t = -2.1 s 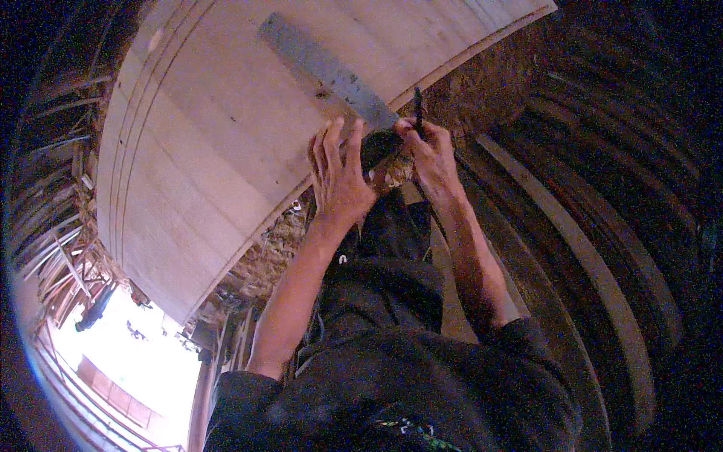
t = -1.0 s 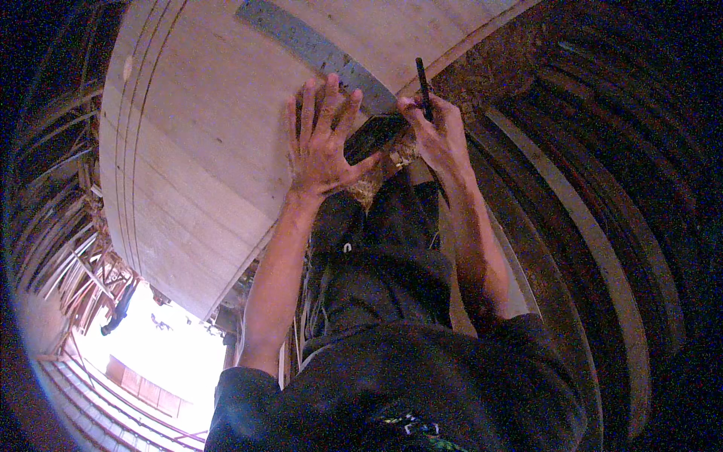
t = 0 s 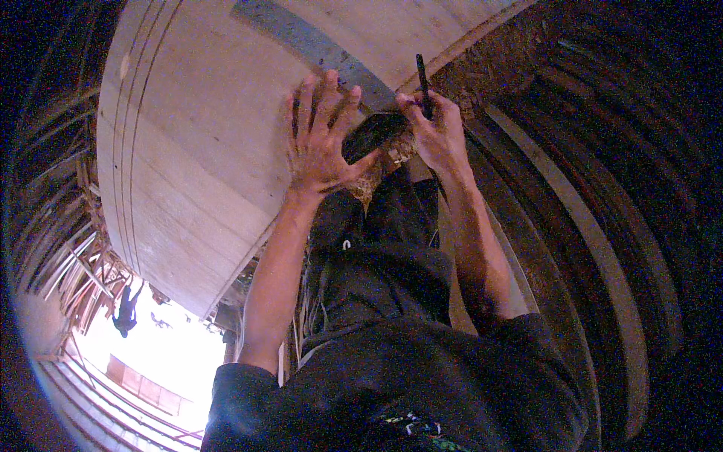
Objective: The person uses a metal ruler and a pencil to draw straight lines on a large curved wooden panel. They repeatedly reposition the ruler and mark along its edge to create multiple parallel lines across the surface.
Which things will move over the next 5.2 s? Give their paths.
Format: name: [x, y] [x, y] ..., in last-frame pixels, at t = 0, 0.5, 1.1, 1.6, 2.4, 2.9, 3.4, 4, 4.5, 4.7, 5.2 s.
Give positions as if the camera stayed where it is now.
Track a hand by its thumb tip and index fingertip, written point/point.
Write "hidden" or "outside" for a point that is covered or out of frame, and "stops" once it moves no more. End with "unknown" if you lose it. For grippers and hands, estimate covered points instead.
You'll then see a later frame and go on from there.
metal try square ruler with black handle: [329, 54] [327, 54] [326, 55] [322, 72] [335, 49] [345, 49] [287, 120] [295, 138] [295, 139] [295, 133] [289, 133]
black pencil: [424, 87] [424, 88] [422, 89] [452, 102] [432, 83] [470, 78] [349, 147] [351, 147] [355, 142] [354, 136] [349, 139]
right hand: [397, 99]/[403, 108] [398, 98]/[402, 104] [397, 101]/[403, 105] [433, 96]/[427, 109] [400, 73]/[405, 69] [452, 79]/[448, 86] [346, 163]/[345, 163] [341, 165]/[343, 163] [344, 158]/[345, 155] [339, 153]/[341, 150] [339, 157]/[339, 152]

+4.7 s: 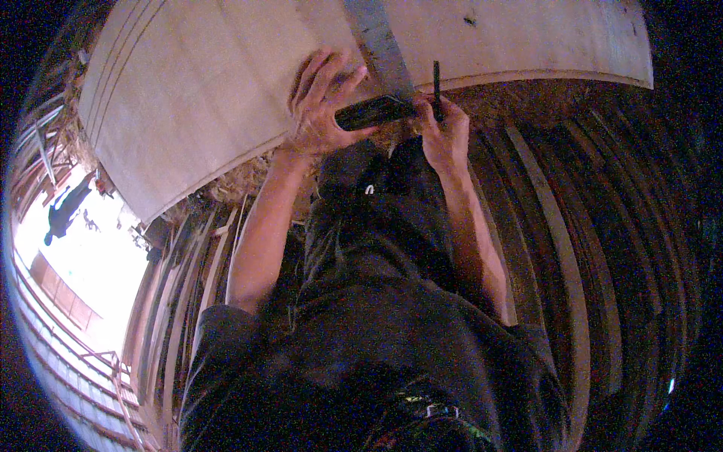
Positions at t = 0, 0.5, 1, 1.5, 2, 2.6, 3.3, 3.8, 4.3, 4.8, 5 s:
metal try square ruler with black handle: [385, 54] [378, 51] [378, 50] [380, 50] [381, 51] [376, 53] [441, 51] [366, 55] [392, 56] stops
black pencil: [437, 92] [428, 91] [430, 91] [429, 91] [453, 80] [433, 69] [490, 98] [429, 98] [447, 105] stops
left hand: [373, 122]/[367, 69] [370, 125]/[379, 61] [372, 124]/[379, 59] [371, 124]/[379, 59] [367, 127]/[378, 60] [362, 121]/[374, 61] [423, 132]/[430, 94] [371, 136]/[363, 94] [379, 136]/[384, 72] stops
right hand: [415, 98]/[412, 98] [412, 102]/[408, 98] [413, 100]/[410, 100] [411, 97]/[408, 96] [426, 65]/[429, 66] [407, 59]/[410, 57] [462, 101]/[458, 103] [399, 106]/[399, 106] [415, 108]/[414, 111] stops

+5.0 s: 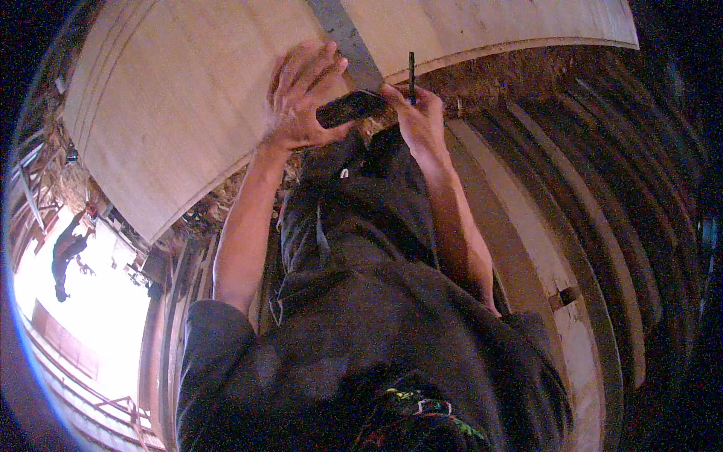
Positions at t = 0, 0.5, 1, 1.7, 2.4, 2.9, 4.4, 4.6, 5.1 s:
metal try square ruler with black handle: [354, 46] [350, 47] [346, 45] [349, 45] [349, 46] [338, 52] [336, 88] stops
black pencil: [412, 81] [407, 80] [403, 79] [448, 74] [425, 80] [389, 100] [389, 127] [397, 132] [397, 129]
left hand: [352, 120]/[348, 60] [351, 120]/[347, 60] [346, 120]/[342, 59] [352, 118]/[346, 60] [351, 116]/[345, 61] [343, 132]/[335, 77] [338, 164]/[335, 105] [343, 171]/[339, 110] [346, 168]/[341, 108]
right hand: [383, 86]/[382, 92] [380, 88]/[382, 95] [377, 84]/[381, 92] [429, 75]/[421, 83] [401, 77]/[410, 75] [371, 106]/[377, 104] [366, 134]/[368, 135] [375, 141]/[376, 141] [377, 136]/[376, 135]

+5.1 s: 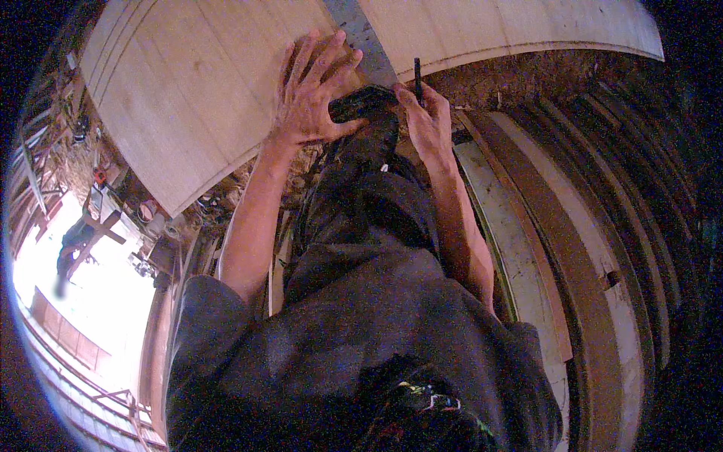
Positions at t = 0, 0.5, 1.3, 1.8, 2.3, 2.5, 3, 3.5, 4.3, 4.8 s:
metal try square ruler with black handle: [364, 40] [358, 44] [368, 57] [376, 37] [315, 65] [315, 62] [375, 42] [334, 52] [384, 32] [385, 31]
black pencil: [418, 84] [413, 88] [425, 90] [423, 89] [379, 116] [379, 110] [430, 101] [400, 117] [451, 98] [446, 95]
left hand: [365, 119]/[364, 53] [359, 120]/[359, 56] [370, 131]/[368, 69] [370, 116]/[374, 54] [337, 149]/[306, 99] [338, 149]/[306, 99] [373, 129]/[376, 65] [350, 148]/[344, 92] [386, 128]/[393, 56] [387, 127]/[394, 54]
right hand: [398, 89]/[397, 91] [397, 90]/[394, 95] [403, 79]/[409, 84] [407, 92]/[410, 94] [366, 123]/[381, 111] [361, 119]/[367, 112] [410, 104]/[407, 105] [381, 123]/[379, 123] [425, 100]/[421, 103] [422, 96]/[419, 99]

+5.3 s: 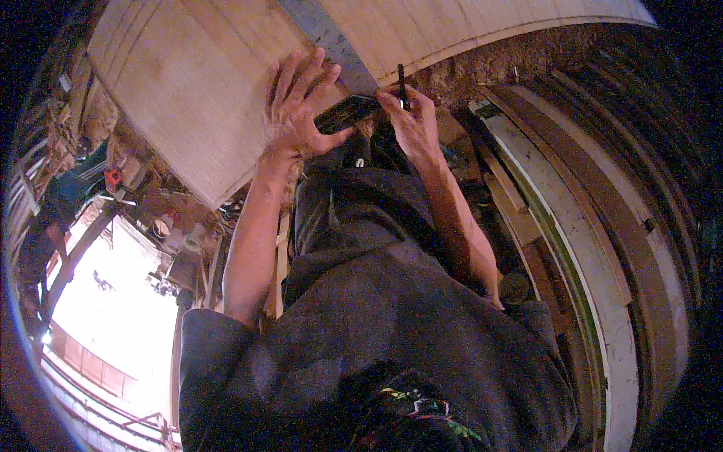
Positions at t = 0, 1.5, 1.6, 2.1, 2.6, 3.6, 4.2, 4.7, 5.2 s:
metal try square ruler with black handle: [336, 47] [316, 36] [313, 35] [311, 37] [349, 43] [288, 113] [298, 103] [292, 100] [296, 94]
black pencil: [402, 89] [390, 52] [387, 49] [416, 62] [419, 100] [381, 159] [384, 151] [375, 145] [374, 143]
left hand: [350, 126]/[342, 65] [327, 106]/[316, 47] [327, 107]/[313, 46] [329, 109]/[313, 50] [361, 143]/[347, 110] [314, 210]/[292, 166] [316, 202]/[301, 135] [309, 197]/[295, 132] unknown
right hand: [378, 95]/[380, 98] [365, 47]/[374, 44] [363, 39]/[370, 41] [391, 51]/[397, 58] [395, 109]/[393, 108] [347, 168]/[349, 167] [350, 158]/[354, 160] [341, 152]/[345, 156] [342, 149]/[347, 154]

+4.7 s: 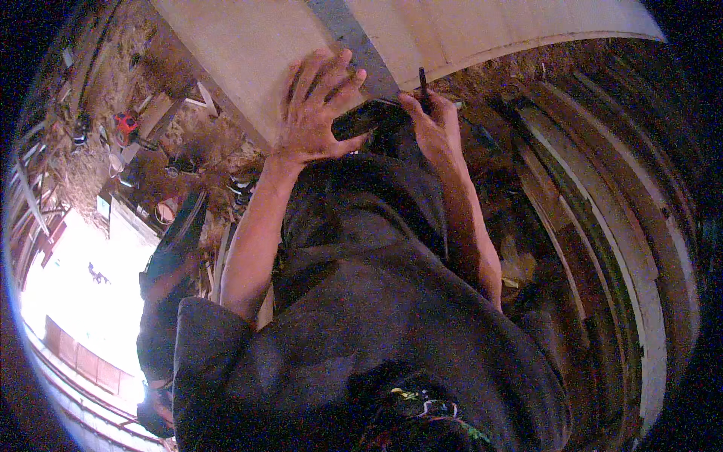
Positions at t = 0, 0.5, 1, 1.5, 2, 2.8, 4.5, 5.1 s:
metal try square ruler with black handle: [360, 50] [360, 48] [363, 50] [364, 50] [368, 52] [368, 52] [374, 207] [336, 141]
black pencil: [425, 93] [423, 92] [424, 93] [424, 94] [441, 87] [430, 73] [479, 167] [437, 107]
right hand: [398, 95]/[397, 101] [398, 94]/[398, 101] [402, 96]/[404, 98] [406, 95]/[405, 101] [432, 79]/[435, 78] [414, 65]/[420, 60] [456, 164]/[453, 167] [414, 136]/[418, 136]

